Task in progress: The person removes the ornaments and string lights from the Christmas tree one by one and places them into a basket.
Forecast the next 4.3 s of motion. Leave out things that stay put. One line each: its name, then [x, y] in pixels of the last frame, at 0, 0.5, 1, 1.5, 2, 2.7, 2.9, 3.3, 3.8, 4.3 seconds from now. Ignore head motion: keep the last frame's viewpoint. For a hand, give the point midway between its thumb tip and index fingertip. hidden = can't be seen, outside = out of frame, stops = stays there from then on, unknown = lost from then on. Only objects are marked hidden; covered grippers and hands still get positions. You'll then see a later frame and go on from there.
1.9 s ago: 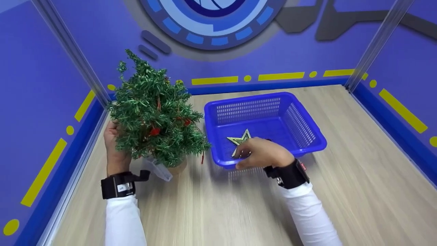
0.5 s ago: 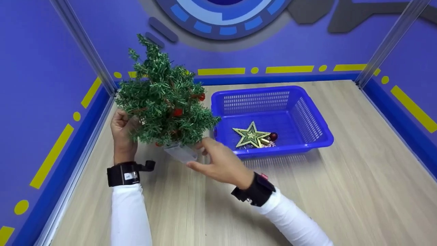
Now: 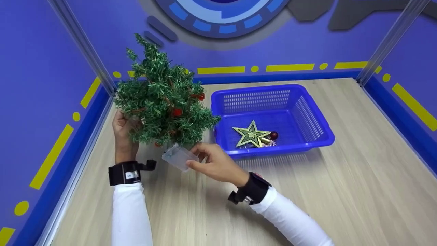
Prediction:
red string lights with clear battery box: [180, 158] [191, 161] [205, 162] [223, 149] [222, 149] [230, 146] [233, 146] [230, 145] [233, 146] [234, 152]
left hand: [140, 115] [140, 114] [134, 119] [120, 107] [127, 109] [126, 112] [125, 109] [122, 102] [128, 101] [136, 107]
right hand: [190, 164] [201, 164] [215, 161] [233, 148] [232, 149] [239, 145] [241, 145] [240, 144] [243, 144] [244, 150]

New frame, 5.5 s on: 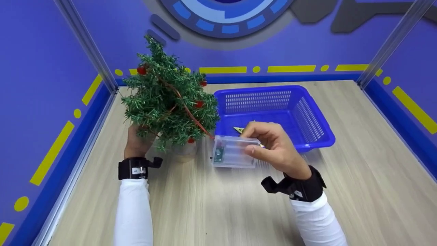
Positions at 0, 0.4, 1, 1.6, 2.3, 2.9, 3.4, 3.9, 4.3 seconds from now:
small green Christmas tree: hidden [170, 102] [169, 92] [169, 92] [166, 92] stops
red string lights with clear battery box: [235, 152] [235, 152] [235, 150] [222, 161] [232, 152] [233, 157] [238, 153] stops
right hand: [245, 150] [245, 150] [244, 149] [234, 160] [245, 151] [244, 154] [248, 150] stops

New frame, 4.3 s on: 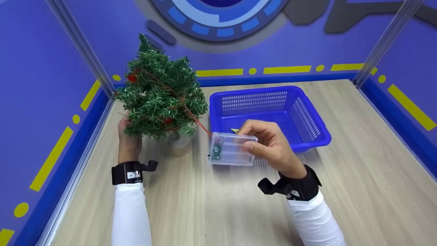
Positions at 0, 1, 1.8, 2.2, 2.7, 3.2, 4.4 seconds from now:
small green Christmas tree: [162, 94] [159, 96] [168, 88] [167, 89] stops
red string lights with clear battery box: [233, 149] [234, 151] [236, 150] [240, 154] [240, 156] [246, 149] [247, 148]
left hand: [138, 110] [139, 118] [150, 120] [131, 112] [136, 95] [135, 99] [138, 100]
right hand: [242, 146] [242, 147] [245, 147] [251, 150] [250, 154] [257, 147] [257, 145]

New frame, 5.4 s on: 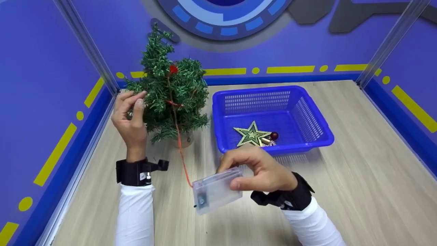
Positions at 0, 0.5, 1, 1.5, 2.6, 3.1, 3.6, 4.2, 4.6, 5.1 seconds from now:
red string lights with clear battery box: [217, 191] [233, 175] [277, 133] [297, 110] [283, 141] [289, 131] [302, 118] [294, 130] [316, 121] [305, 118]
left hand: [147, 101] [139, 101] [131, 88] [142, 96] [160, 97] [156, 96] [137, 94] [152, 104] [152, 101] [141, 96]
right hand: [229, 183] [244, 169] [284, 128] [304, 105] [289, 132] [294, 122] [314, 112] [308, 128] [331, 118] [320, 116]

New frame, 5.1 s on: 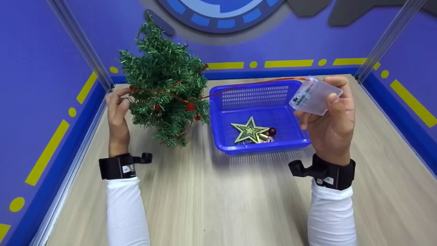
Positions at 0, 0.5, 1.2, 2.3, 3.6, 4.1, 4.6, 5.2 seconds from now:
red string lights with clear battery box: [315, 96] [303, 98] [333, 91] [355, 85] [365, 82] [389, 81] [385, 79] [289, 115]
left hand: [134, 97] [141, 98] [145, 109] [130, 97] stops
right hand: [329, 92] [317, 94] [348, 91] [367, 83] [380, 80] [402, 85] [396, 83] [290, 112]

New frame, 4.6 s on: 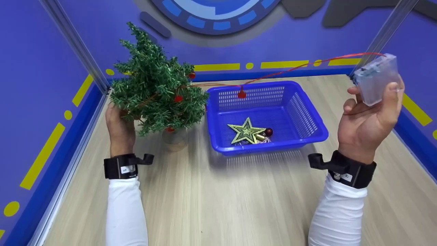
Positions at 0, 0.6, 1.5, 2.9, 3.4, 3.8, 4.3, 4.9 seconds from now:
red string lights with clear battery box: [377, 79] [285, 116] [268, 134] [260, 135] [262, 135] [255, 136] [245, 137] [206, 103]
right hand: [388, 83] [286, 113] [268, 127] [261, 104] [269, 111] [259, 105] [239, 104] [185, 93]

